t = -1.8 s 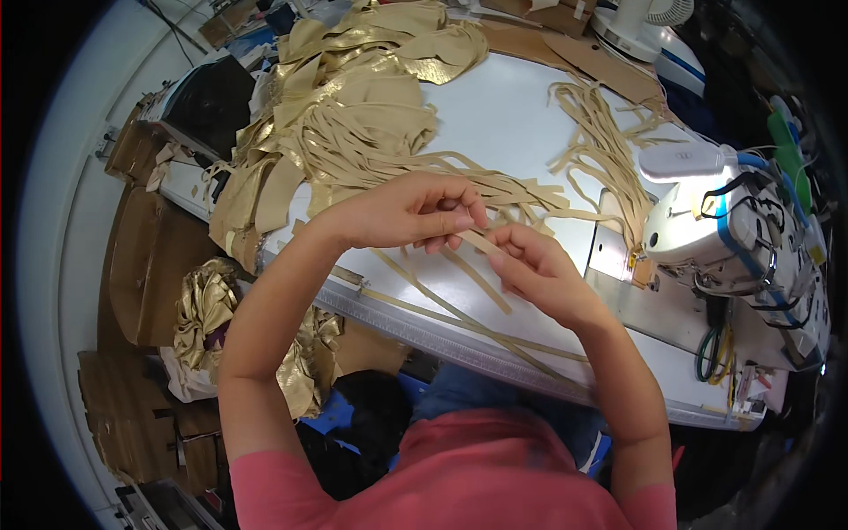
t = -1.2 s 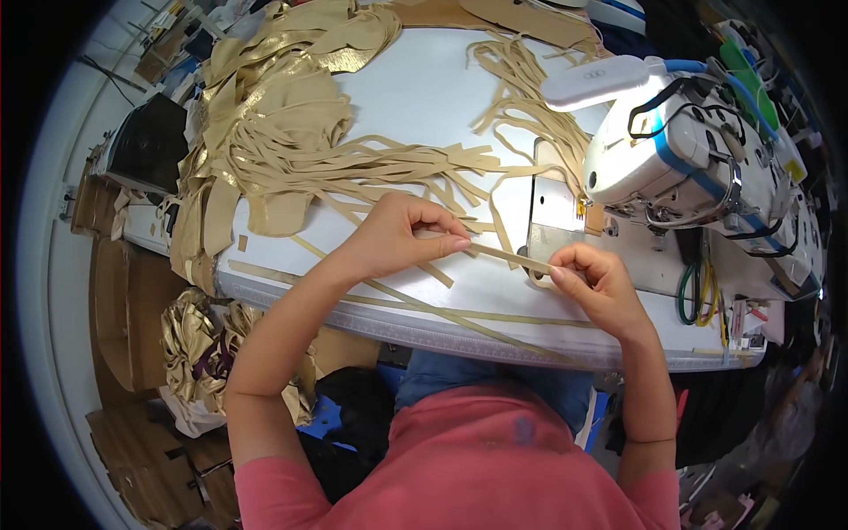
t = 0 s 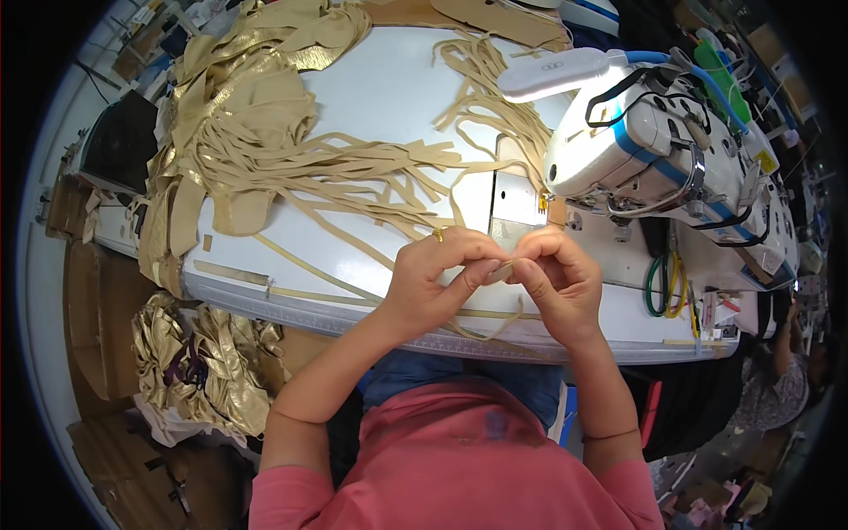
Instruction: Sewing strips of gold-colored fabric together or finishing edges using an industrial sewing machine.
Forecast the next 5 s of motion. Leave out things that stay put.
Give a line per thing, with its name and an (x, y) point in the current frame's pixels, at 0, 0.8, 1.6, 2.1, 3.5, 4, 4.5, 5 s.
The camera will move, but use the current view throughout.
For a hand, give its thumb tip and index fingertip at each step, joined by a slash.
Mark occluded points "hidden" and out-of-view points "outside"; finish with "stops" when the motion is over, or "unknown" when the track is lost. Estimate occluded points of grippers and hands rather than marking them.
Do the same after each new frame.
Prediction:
gold-beige fabric strip: (501, 272) (515, 267) (526, 234) (525, 237) (532, 211) (534, 209) (536, 209) (517, 154)
left hand: (493, 269)/(498, 255) (512, 268)/(512, 258) (501, 232)/(491, 231) (503, 248)/(521, 235) (513, 215)/(523, 209) (519, 212)/(518, 209) (522, 211)/(524, 207) (524, 207)/(520, 200)
right hand: (515, 267)/(519, 257) (530, 259)/(531, 258) (541, 258)/(534, 242) (536, 259)/(535, 244) (540, 245)/(543, 220) (565, 237)/(569, 233) (584, 233)/(586, 233) (582, 240)/(591, 239)

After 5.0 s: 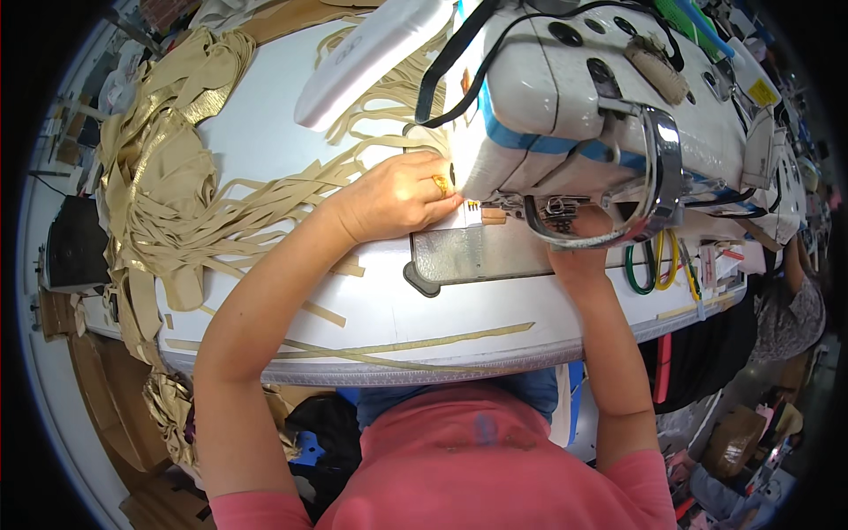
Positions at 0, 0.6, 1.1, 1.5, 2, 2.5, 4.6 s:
gold-beige fabric strip: (431, 144) (433, 140) (451, 139) hidden hidden hidden hidden
gold-beige fabric strip: hidden hidden hidden hidden (206, 239) (294, 290) (452, 278)
left hand: (453, 204)/(447, 198) (450, 203)/(446, 198) (431, 153)/(444, 138) (186, 241)/(182, 229) (201, 244)/(198, 237) (284, 295)/(287, 290) (412, 289)/(410, 280)
right hand: (537, 222)/(547, 219) (542, 213)/(547, 219) (557, 201)/(559, 193) (550, 192)/(541, 192) (513, 226)/(505, 223) (306, 287)/(294, 265) (496, 277)/(498, 280)

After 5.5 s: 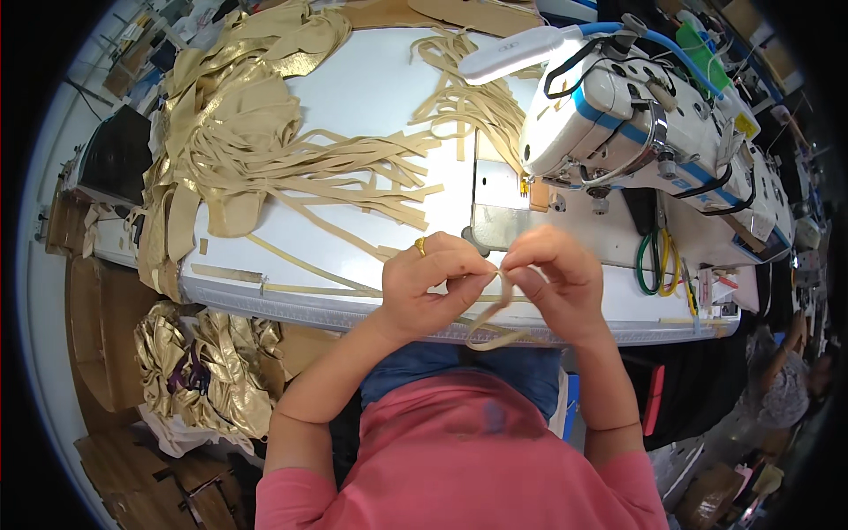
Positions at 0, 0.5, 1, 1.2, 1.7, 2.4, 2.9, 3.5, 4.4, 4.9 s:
gold-beige fabric strip: (505, 285) (504, 282) (513, 274) (510, 280) (513, 270) (512, 255) (516, 225) (514, 220) (519, 201) (514, 197)
left hand: (483, 274)/(485, 266) (495, 277)/(491, 267) (502, 282)/(505, 269) (510, 286)/(509, 273) (513, 281)/(511, 273) (514, 260)/(510, 254) (512, 221)/(504, 224) (494, 221)/(502, 210) (503, 205)/(511, 198) (497, 201)/(498, 198)
right hand: (513, 273)/(511, 263) (508, 284)/(513, 271) (518, 272)/(524, 266) (523, 269)/(530, 267) (527, 270)/(535, 263) (531, 255)/(534, 253) (537, 246)/(527, 230) (529, 241)/(523, 227) (531, 230)/(527, 210) (529, 230)/(525, 207)

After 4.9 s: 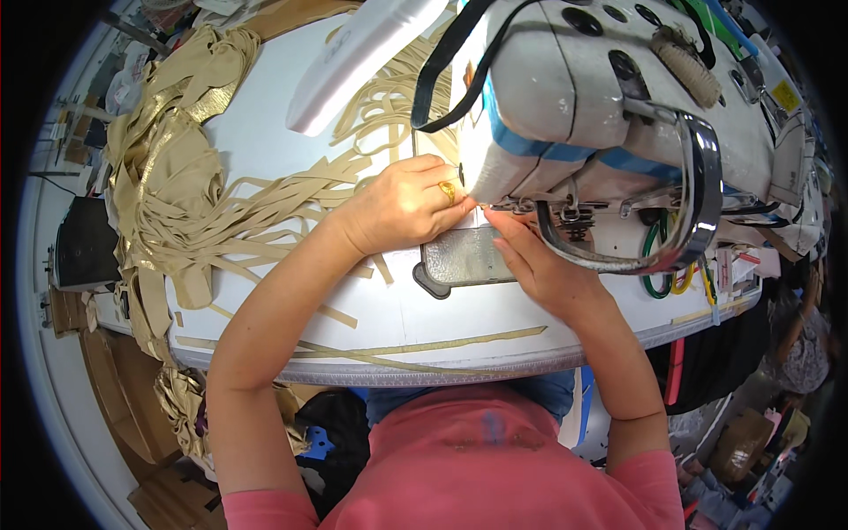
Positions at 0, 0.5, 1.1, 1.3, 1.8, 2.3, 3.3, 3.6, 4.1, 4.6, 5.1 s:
gold-beige fabric strip: (478, 204) (480, 207) (474, 204) (476, 204) (482, 201) (480, 197) (478, 186) (477, 179) (428, 98) hidden hidden
left hand: (458, 212)/(459, 208) (458, 211)/(456, 210) (464, 206)/(462, 198) (462, 206)/(458, 203) (465, 208)/(463, 210) (465, 202)/(463, 201) (455, 193)/(469, 185) (456, 190)/(467, 181) (395, 113)/(406, 90) (188, 225)/(188, 218) (235, 203)/(234, 193)
right hand: (503, 242)/(494, 215) (499, 243)/(490, 215) (540, 215)/(545, 216) (545, 211)/(549, 214) (551, 207)/(553, 208) (551, 219)/(563, 217) (552, 209)/(550, 199) (540, 210)/(540, 203) (517, 293)/(513, 287) outside (403, 526)/(393, 507)

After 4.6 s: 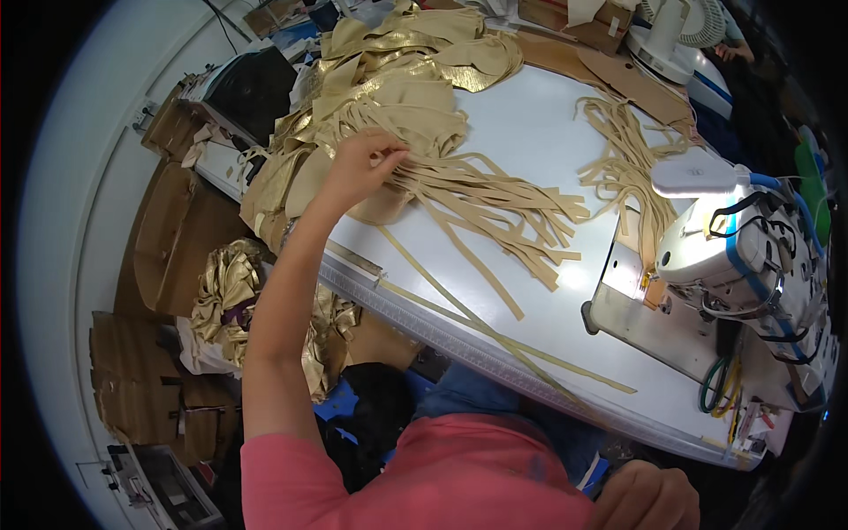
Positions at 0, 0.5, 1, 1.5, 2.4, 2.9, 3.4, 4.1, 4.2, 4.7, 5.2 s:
gold-beige fabric strip: hidden (457, 170) (541, 242) (561, 286) (589, 318) (582, 316) (579, 319) (591, 326) (590, 326) (589, 331) (608, 367)
left hand: (401, 153)/(403, 148) (449, 168)/(452, 160) (515, 237)/(526, 232) (534, 258)/(551, 251) (540, 293)/(549, 287) (512, 277)/(521, 270) (529, 286)/(533, 279) (561, 315)/(558, 308) (561, 315)/(557, 312) (566, 311)/(568, 306) (601, 363)/(605, 355)
right hand: outside (559, 470)/(558, 450) (574, 261)/(568, 227) (597, 331)/(594, 331) (630, 359)/(639, 343) (632, 362)/(642, 345) (637, 353)/(635, 360) (645, 352)/(643, 357) (645, 351)/(642, 355) (617, 415)/(617, 413) (608, 373)/(618, 362)

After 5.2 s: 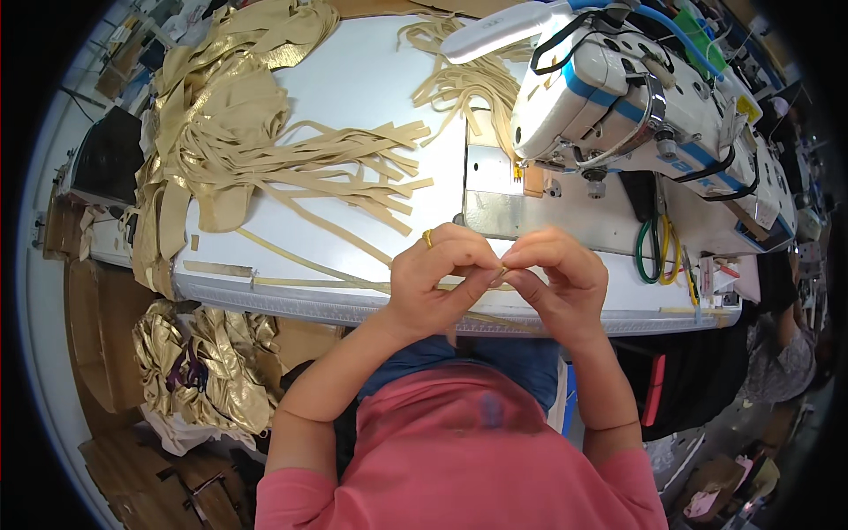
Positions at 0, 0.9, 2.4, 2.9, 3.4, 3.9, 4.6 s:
gold-beige fabric strip: (501, 272) (507, 269) (505, 211) (508, 204) (512, 183) stops
left hand: (492, 271)/(490, 260) (505, 276)/(504, 258) (489, 202)/(474, 195) (488, 212)/(500, 201) (487, 187)/(501, 178) (490, 183)/(497, 178) (493, 182)/(506, 175)
right hand: (504, 278)/(509, 262) (520, 263)/(527, 255) (532, 235)/(517, 214) (524, 233)/(516, 207) (526, 216)/(521, 193) stops

